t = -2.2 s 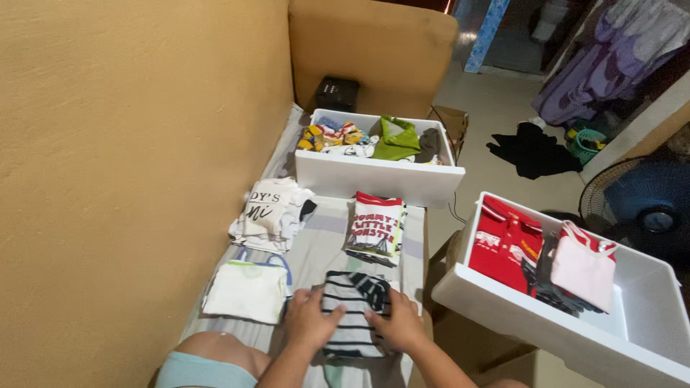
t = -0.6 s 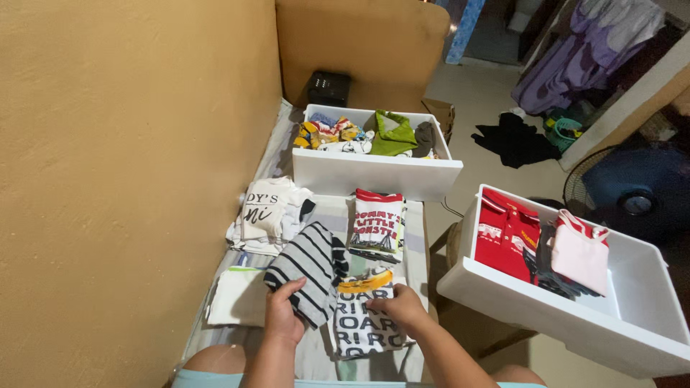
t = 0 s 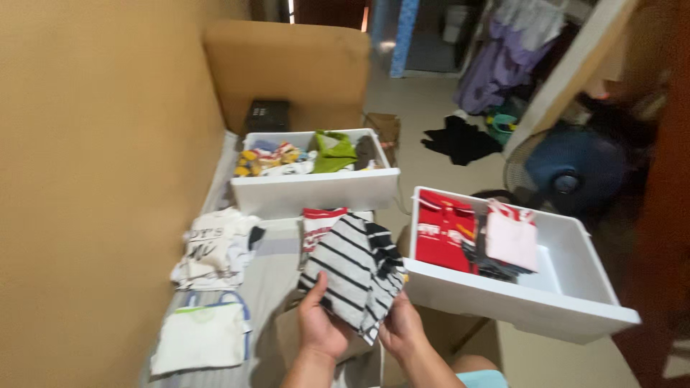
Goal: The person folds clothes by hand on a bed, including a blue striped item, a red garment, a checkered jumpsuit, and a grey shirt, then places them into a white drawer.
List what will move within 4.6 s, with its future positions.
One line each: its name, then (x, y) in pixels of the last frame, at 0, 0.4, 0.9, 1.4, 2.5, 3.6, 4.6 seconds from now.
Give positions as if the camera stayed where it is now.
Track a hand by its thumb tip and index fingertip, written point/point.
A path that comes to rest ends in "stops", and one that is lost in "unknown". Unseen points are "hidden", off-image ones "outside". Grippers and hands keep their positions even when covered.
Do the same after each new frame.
grey and black striped garment: (351, 272) (328, 281) (332, 281) hidden hidden hidden hidden
white letter-print shirt with yellow collar: (366, 308) (395, 286) (362, 305) (529, 262) (517, 273) (506, 269) (506, 269)
left hand: (323, 273)/(347, 260) (323, 296)/(333, 286) (348, 298)/(334, 279) (506, 238)/(491, 230) (495, 249)/(494, 243) (463, 222)/(452, 204) (292, 283)/(286, 256)
right hand: (388, 288)/(378, 277) (427, 283)/(421, 261) (388, 288)/(424, 258) (543, 265)/(525, 268) (509, 286)/(504, 287) (473, 231)/(484, 213) (315, 285)/(317, 250)

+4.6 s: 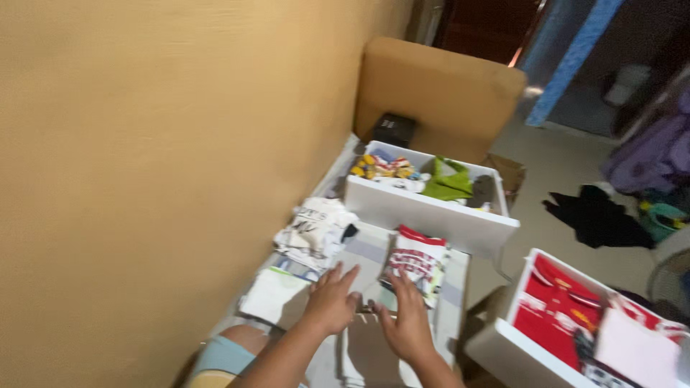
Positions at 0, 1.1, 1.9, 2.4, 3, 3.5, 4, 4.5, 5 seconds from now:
white "Daddy's mini" onesie: (316, 224) (321, 236) (407, 311) (408, 303) (465, 299) (414, 270) (411, 281) (391, 291) (390, 303)
left hand: (358, 296)/(360, 268) (297, 252)/(300, 259) (386, 271)/(391, 259) (407, 280)/(408, 274) (394, 239)/(396, 224) (367, 171)/(378, 159) (333, 185)/(335, 174) (349, 218)/(350, 215) (347, 341)/(344, 320)
right hand: (379, 307)/(392, 274) (336, 251)/(340, 254) (415, 274)/(417, 263) (527, 256)/(531, 190) (583, 240)/(564, 209) (513, 261)/(512, 251) (563, 238)/(550, 233) (463, 241)/(464, 240) outside/(382, 366)

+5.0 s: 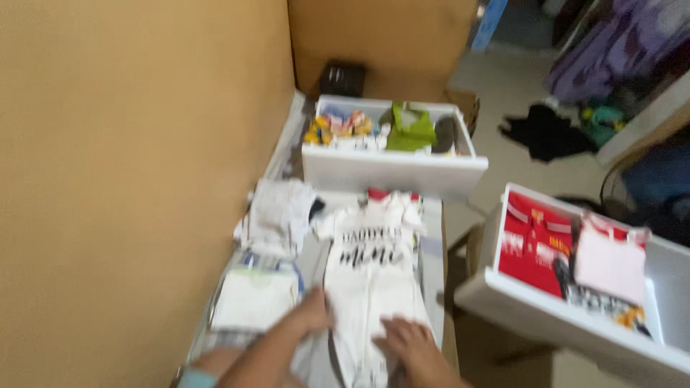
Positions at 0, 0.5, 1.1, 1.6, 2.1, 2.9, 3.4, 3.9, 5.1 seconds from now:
white "Daddy's mini" onesie: (373, 275) (370, 281) (367, 252) (388, 319) (385, 326) (380, 300) (380, 308) (387, 316) (392, 343)
left hand: (334, 322)/(326, 299) (317, 326)/(333, 314) (325, 271)/(319, 271) (329, 357)/(338, 350) (340, 354)/(339, 343) (396, 335)/(397, 291) (405, 315)/(401, 304) (364, 268)/(393, 277) (354, 377)/(361, 369)
right hand: (395, 362)/(376, 340) (399, 355)/(378, 346) (414, 291)/(414, 277) (457, 363)/(445, 345) (444, 360)/(433, 339) (426, 300)/(436, 318) (439, 301)/(445, 294) (423, 292)/(436, 254) outside/(415, 357)

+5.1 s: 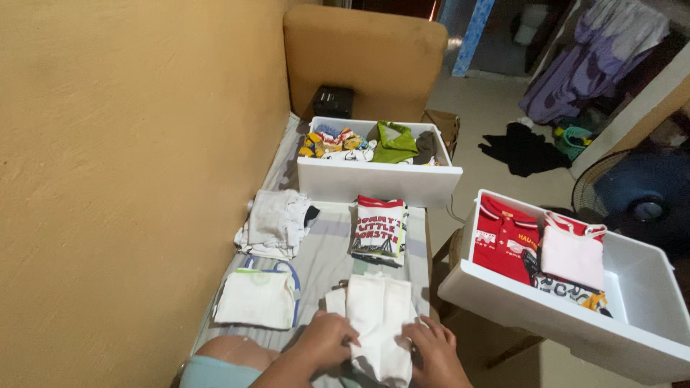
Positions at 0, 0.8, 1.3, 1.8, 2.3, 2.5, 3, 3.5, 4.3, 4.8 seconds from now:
white "Daddy's mini" onesie: (381, 321) (378, 331) (377, 324) (380, 278) (390, 283) (363, 301) (364, 313) (369, 311) (349, 304) (344, 323)
left hand: (347, 352)/(354, 345) (353, 353)/(352, 347) (354, 332)/(352, 330) (343, 229)/(345, 226) (356, 299)/(361, 281) (332, 284)/(333, 274) (326, 311)/(320, 315) (354, 331)/(343, 311) (338, 292)/(349, 299) (332, 308)/(336, 301)
right hand: (404, 362)/(401, 332) (409, 377)/(393, 340) (397, 372)/(385, 345) (425, 257)/(415, 243) (431, 258)/(436, 248) (427, 287)/(428, 276) (399, 329)/(398, 307) (399, 308)/(411, 304) (340, 345)/(345, 334) (359, 313)/(354, 297)

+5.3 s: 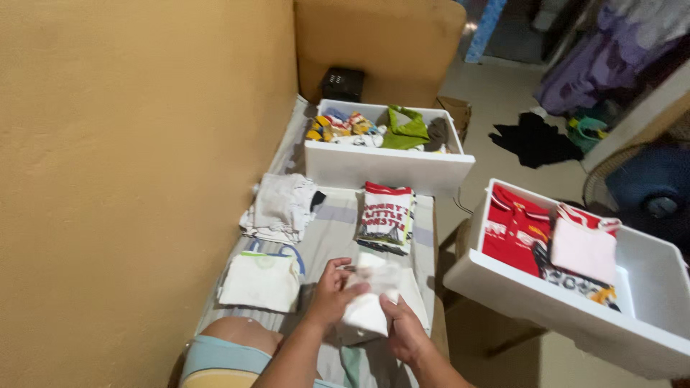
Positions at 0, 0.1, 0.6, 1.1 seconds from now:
white "Daddy's mini" onesie: (372, 293) (381, 293) (396, 290) (383, 299)
left hand: (364, 286)/(352, 261) (367, 304)/(363, 269) (384, 310)/(376, 292) (392, 326)/(387, 307)
right hand: (378, 296)/(372, 291) (391, 297)/(386, 295) (419, 296)/(409, 283) (383, 280)/(391, 263)

